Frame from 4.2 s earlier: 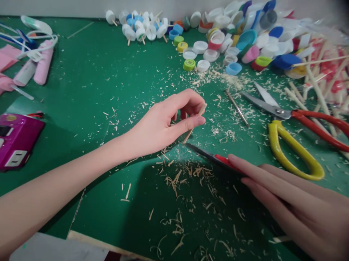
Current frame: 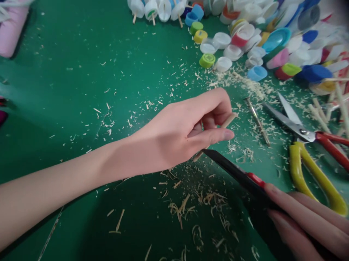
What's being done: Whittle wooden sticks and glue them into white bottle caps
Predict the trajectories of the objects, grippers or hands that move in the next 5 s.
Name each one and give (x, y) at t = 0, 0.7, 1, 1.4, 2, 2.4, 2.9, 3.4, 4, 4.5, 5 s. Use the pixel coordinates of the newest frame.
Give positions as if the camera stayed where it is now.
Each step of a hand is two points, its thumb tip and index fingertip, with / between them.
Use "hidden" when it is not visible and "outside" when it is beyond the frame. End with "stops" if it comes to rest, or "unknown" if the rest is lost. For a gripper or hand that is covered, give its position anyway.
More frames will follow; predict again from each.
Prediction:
short wooden stick: (215, 136) (218, 141) (216, 142) (220, 142) (219, 143) (221, 145) (221, 143) (220, 142) (220, 143) (222, 144) (223, 144)
black and red utility knife: hidden hidden (257, 190) (255, 187) (253, 189) (251, 193) (248, 190) (249, 192) (253, 196) (251, 195) (248, 197)
left hand: (230, 133)/(218, 133) (233, 141)/(219, 135) (231, 140)/(220, 136) (231, 140)/(222, 137) (233, 142)/(223, 137) (237, 146)/(226, 138) (240, 147)/(225, 137) (237, 143)/(225, 136) (232, 142)/(225, 138) (239, 145)/(227, 138) (241, 146)/(227, 138)

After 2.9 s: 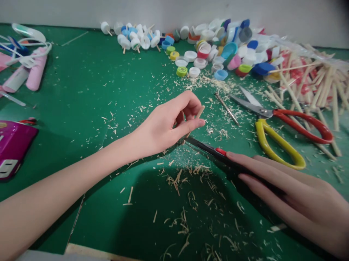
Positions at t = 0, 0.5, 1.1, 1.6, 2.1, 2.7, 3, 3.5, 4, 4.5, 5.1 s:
right hand: (248, 179)/(227, 153) (250, 180)/(230, 154) (254, 180)/(236, 158) (254, 185)/(232, 160) (254, 186)/(232, 159) (251, 183)/(231, 158) (250, 183)/(231, 156) (248, 183)/(225, 158) (254, 182)/(238, 157) (252, 184)/(233, 159) (253, 185)/(230, 158)

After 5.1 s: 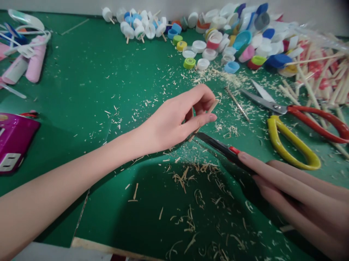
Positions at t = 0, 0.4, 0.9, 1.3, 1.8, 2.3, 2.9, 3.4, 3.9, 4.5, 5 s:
black and red utility knife: (238, 158) (238, 159) (230, 164) (232, 164) (239, 162) (240, 159) (230, 163) (231, 163) (245, 162) (246, 160) (243, 159)
right hand: (265, 185)/(242, 156) (265, 186)/(245, 157) (264, 191)/(240, 163) (264, 189)/(242, 162) (268, 187)/(250, 163) (266, 182)/(251, 158) (261, 187)/(241, 161) (257, 185)/(238, 161) (271, 185)/(259, 161) (266, 183)/(256, 158) (265, 184)/(249, 159)

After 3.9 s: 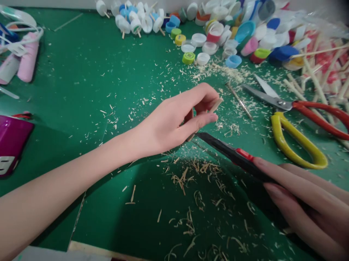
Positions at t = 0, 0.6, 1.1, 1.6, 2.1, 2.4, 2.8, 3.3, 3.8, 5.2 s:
black and red utility knife: (248, 162) (248, 160) (245, 159) (244, 160) (243, 161) (244, 158) (243, 157) (244, 158) (244, 160) (231, 160)
right hand: (275, 186)/(263, 162) (270, 184)/(259, 158) (268, 185)/(252, 159) unknown

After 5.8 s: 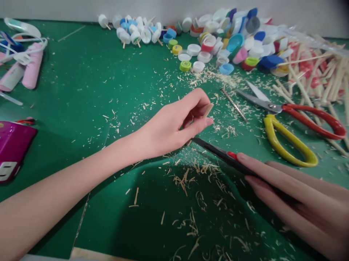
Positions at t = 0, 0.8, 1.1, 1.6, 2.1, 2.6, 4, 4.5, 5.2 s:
black and red utility knife: (236, 162) (236, 157) (235, 158) (229, 157) (222, 163) (230, 159) hidden (233, 161) (237, 162)
right hand: (260, 186)/(242, 158) (258, 178)/(238, 149) (255, 182)/(233, 150) (251, 183)/(227, 149) (251, 188)/(221, 157) (250, 183)/(235, 150) unknown

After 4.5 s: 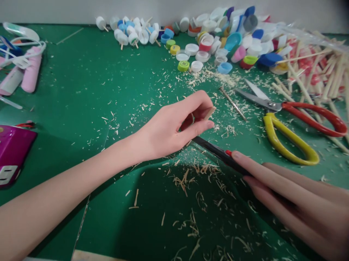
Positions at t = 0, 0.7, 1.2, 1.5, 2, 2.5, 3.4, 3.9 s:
left hand: (212, 124)/(201, 123) (209, 122)/(200, 124) stops

